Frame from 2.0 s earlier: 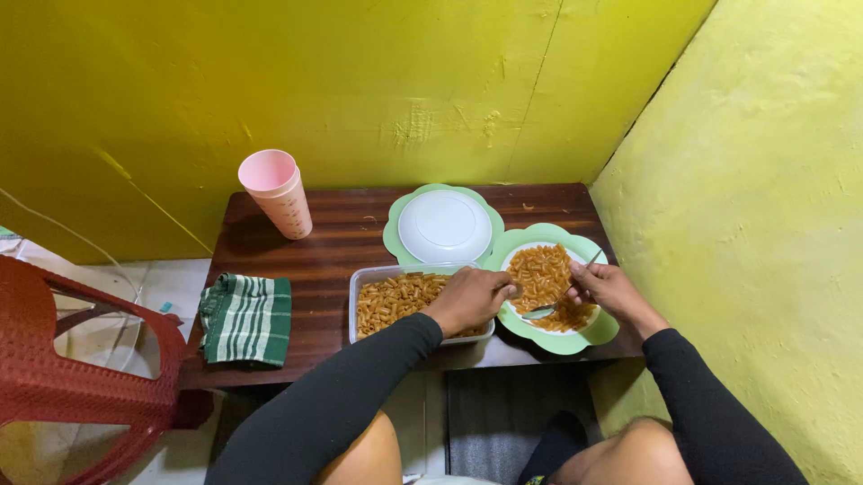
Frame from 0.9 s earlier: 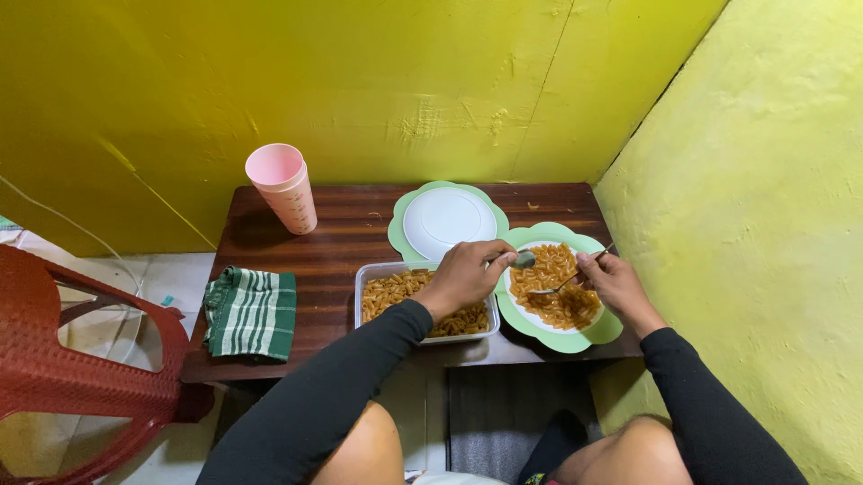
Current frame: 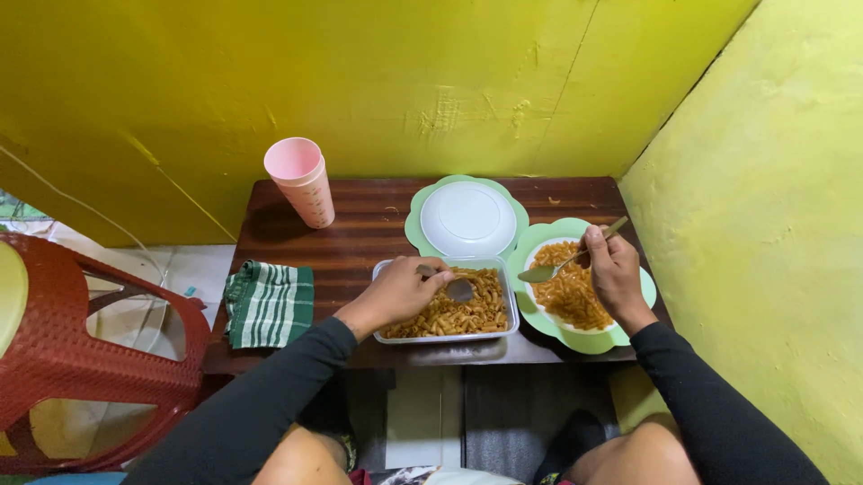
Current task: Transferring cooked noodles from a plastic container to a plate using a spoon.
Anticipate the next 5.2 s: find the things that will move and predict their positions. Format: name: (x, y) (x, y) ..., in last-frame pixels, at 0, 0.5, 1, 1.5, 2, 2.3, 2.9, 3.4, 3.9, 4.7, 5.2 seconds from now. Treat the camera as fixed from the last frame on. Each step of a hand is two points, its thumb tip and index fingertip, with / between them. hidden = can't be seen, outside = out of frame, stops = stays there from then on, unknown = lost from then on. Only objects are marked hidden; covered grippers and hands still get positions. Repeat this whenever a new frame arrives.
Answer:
large metal spoon: (565, 263) (511, 280) (504, 289) (511, 287) (519, 280) (529, 272) (560, 262) (609, 273) (607, 285) (596, 288) (598, 294)
small metal spoon: (449, 284) (430, 289) (439, 297) (439, 293) (439, 288) (443, 286) (488, 256) (535, 261) (540, 280) stops
left hand: (447, 271)/(452, 276) (431, 282)/(435, 284) (441, 290)/(445, 293) (440, 283)/(446, 286) (437, 278)/(443, 284) (439, 274)/(444, 282) (485, 254)/(494, 256) (530, 267)/(532, 270) (539, 282)/(538, 285) stops
right hand: (592, 225)/(578, 248) (527, 251)/(520, 271) (516, 266)/(512, 281) (524, 263)/(519, 280) (540, 253)/(532, 265) (551, 245)/(543, 258) (590, 234)/(578, 247) (641, 246)/(628, 258) (635, 257)/(625, 270) (616, 249)/(613, 265) (622, 248)/(620, 268)

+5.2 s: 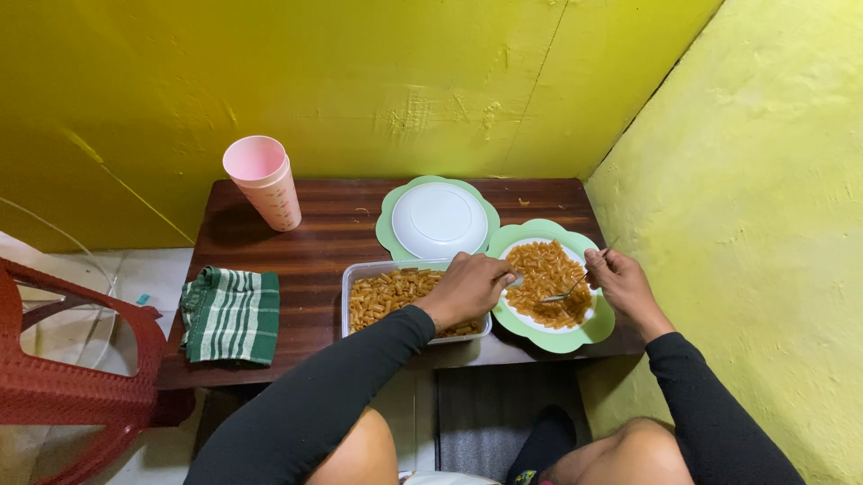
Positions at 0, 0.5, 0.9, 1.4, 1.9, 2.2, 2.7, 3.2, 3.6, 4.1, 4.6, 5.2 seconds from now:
large metal spoon: (569, 292) (570, 288) (560, 274) (491, 286) (485, 278) (475, 281) (476, 288) (477, 286) (483, 282) (506, 270) (526, 264) (569, 269)
small metal spoon: (514, 280) (493, 264) (442, 269) (405, 295) (412, 299) (417, 298) (416, 282) (417, 279) (416, 278) (422, 278) (459, 264) (506, 271)
left hand: (512, 277)/(510, 281) (488, 262)/(494, 265) (435, 264)/(443, 268) (403, 291)/(406, 294) (415, 297)/(419, 298) (417, 296)/(418, 297) (414, 277)/(421, 280) (413, 272)/(422, 276) (410, 271)/(418, 275) (417, 269)/(426, 273) (456, 260)/(464, 263) (503, 273)/(506, 276)
right hand: (591, 248)/(590, 267) (584, 246)/(583, 265) (584, 227)/(575, 255) (505, 251)/(502, 269) (497, 257)/(495, 264) (488, 268)/(484, 271) (491, 270)/(485, 277) (493, 265)/(487, 274) (504, 257)/(499, 268) (530, 243)/(521, 252) (551, 239)/(542, 249) (596, 244)/(586, 255)

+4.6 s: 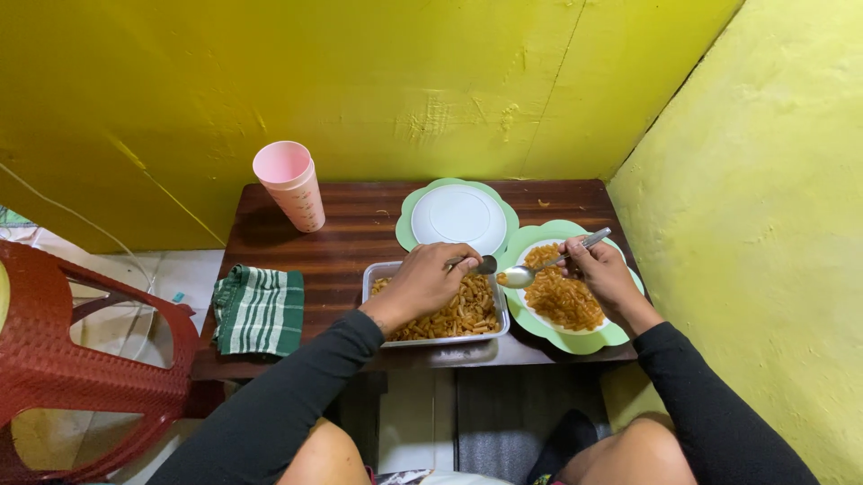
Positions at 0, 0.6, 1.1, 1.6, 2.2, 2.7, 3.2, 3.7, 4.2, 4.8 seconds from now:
large metal spoon: (545, 265) (589, 271) (597, 286) (591, 292) (589, 293) (589, 291) (591, 291) (592, 291) (592, 292) (590, 284)
small metal spoon: (476, 264) (523, 272) (534, 288) (532, 292) (534, 295) (539, 297) (539, 294) (533, 293) (524, 281) (504, 274)
left hand: (472, 260)/(481, 263) (520, 273)/(524, 277) (533, 286)/(531, 290) (533, 288)/(525, 295) (536, 293)/(531, 298) (537, 292)/(533, 302) (539, 290)/(532, 299) (533, 289)/(529, 297) (522, 280)/(520, 285) (496, 272)/(503, 277)
right hand: (570, 240)/(561, 251) (617, 246)/(607, 257) (622, 255)/(614, 268) (610, 252)/(609, 267) (602, 252)/(604, 270) (603, 252)/(605, 269) (606, 254)/(608, 269) (608, 255)/(609, 272) (607, 255)/(608, 272) (610, 246)/(607, 263)

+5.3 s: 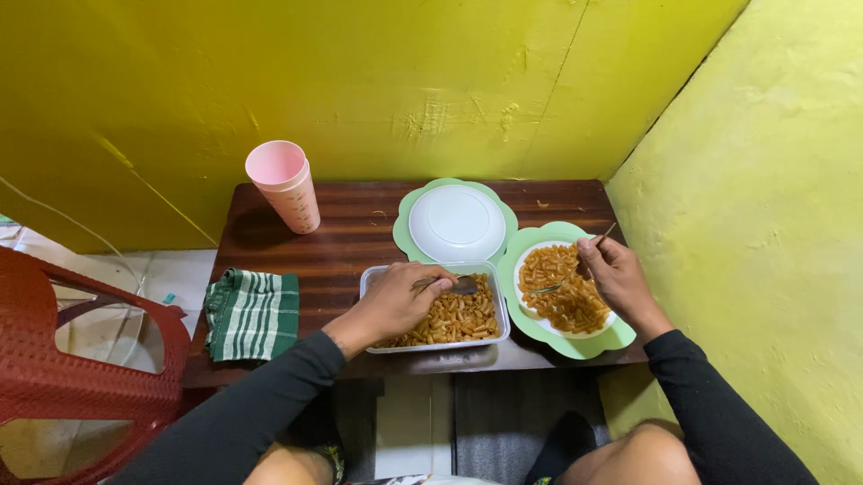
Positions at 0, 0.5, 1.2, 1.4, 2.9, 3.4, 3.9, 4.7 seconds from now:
large metal spoon: (566, 279) (525, 283) (495, 292) (491, 293) (488, 291) (492, 291) (499, 283) (506, 279)
small metal spoon: (453, 284) (422, 293) (434, 303) (436, 302) (436, 303) (435, 297) (431, 291) (428, 294)
left hand: (447, 283)/(454, 286) (421, 290)/(426, 293) (435, 297)/(437, 301) (436, 297)/(436, 300) (435, 299)/(437, 300) (433, 290)/(435, 292) (431, 281)/(433, 287) (431, 288)/(432, 294)
right hand: (580, 240)/(578, 260) (547, 242)/(541, 259) (505, 271)/(505, 279) (496, 275)/(499, 281) (497, 277)/(495, 280) (506, 274)/(500, 280) (519, 261)/(512, 269) (529, 257)/(520, 265)

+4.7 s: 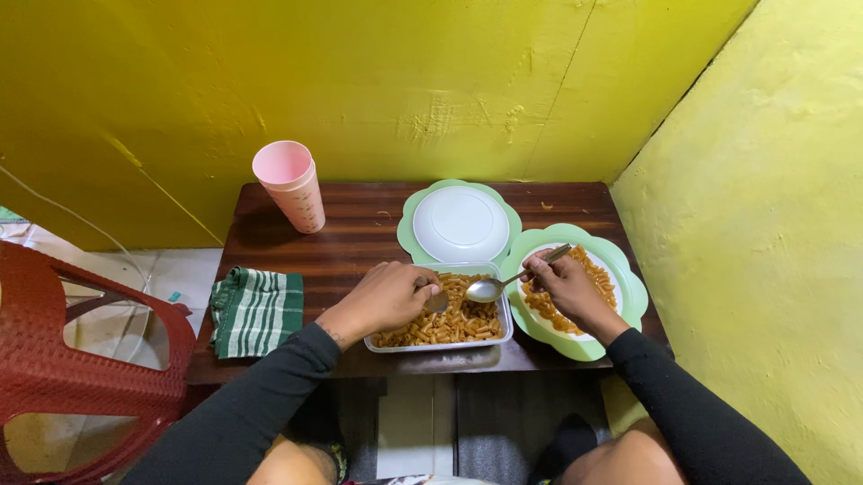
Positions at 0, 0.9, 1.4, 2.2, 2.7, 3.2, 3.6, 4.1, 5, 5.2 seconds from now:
large metal spoon: (510, 280) (525, 274) (554, 268) (587, 270) (601, 287) (598, 287) (597, 286) (597, 286) (587, 269) (567, 258)
small metal spoon: (431, 295) (436, 288) (464, 267) (520, 278) (554, 317) (551, 321) (553, 322) (556, 323) (491, 288) (445, 297)
left hand: (435, 289)/(435, 295) (436, 283)/(440, 288) (457, 261)/(467, 265) (515, 283)/(523, 282) (556, 319)/(550, 322) (554, 323)/(546, 329) (557, 322)/(547, 330) (557, 323)/(548, 331) (490, 284)/(496, 288) (448, 293)/(453, 295)
right hand: (533, 259)/(524, 266) (551, 254)/(542, 260) (583, 246)/(571, 254) (616, 251)/(606, 256) (621, 265)/(615, 272) (614, 265)/(610, 269) (615, 265)/(609, 270) (616, 266)/(609, 269) (603, 251)/(596, 256) (587, 244)/(576, 248)

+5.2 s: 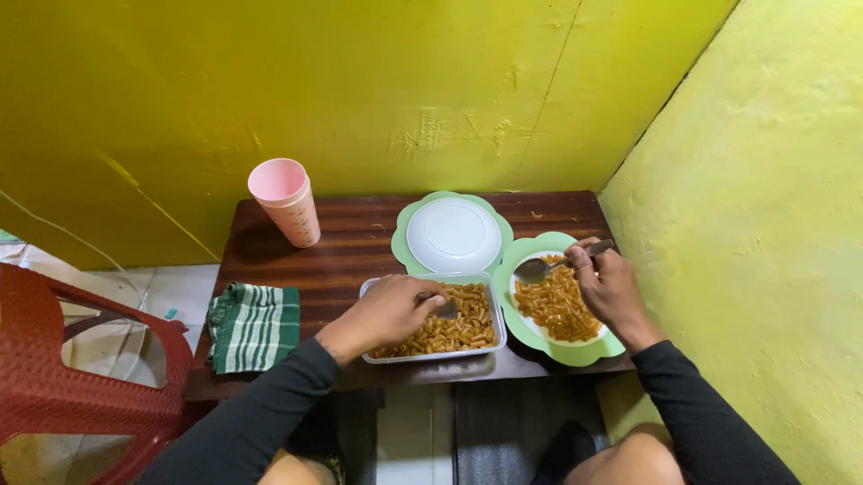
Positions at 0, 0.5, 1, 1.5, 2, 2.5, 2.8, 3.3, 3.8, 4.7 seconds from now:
large metal spoon: (556, 264) (484, 301) (487, 298) (488, 300) (486, 300) (490, 297) (493, 293) (504, 285) (544, 273) (593, 293)
small metal spoon: (438, 304) (416, 311) (427, 319) (428, 321) (426, 316) (424, 312) (423, 308) (423, 288) (459, 263) (538, 293)
left hand: (441, 300)/(446, 303) (418, 304)/(419, 306) (433, 313)/(433, 317) (432, 315)/(430, 319) (428, 307)/(428, 312) (425, 305)/(426, 311) (426, 301)/(428, 304) (425, 281)/(431, 286) (447, 262)/(463, 260) (537, 299)/(538, 301)
right hand: (574, 249)/(564, 254) (496, 282)/(492, 287) (496, 282)/(494, 284) (496, 284)/(495, 288) (497, 285)/(496, 289) (505, 280)/(499, 287) (511, 274)/(504, 282) (528, 262)/(519, 270) (573, 247)/(560, 257) (615, 267)/(611, 277)

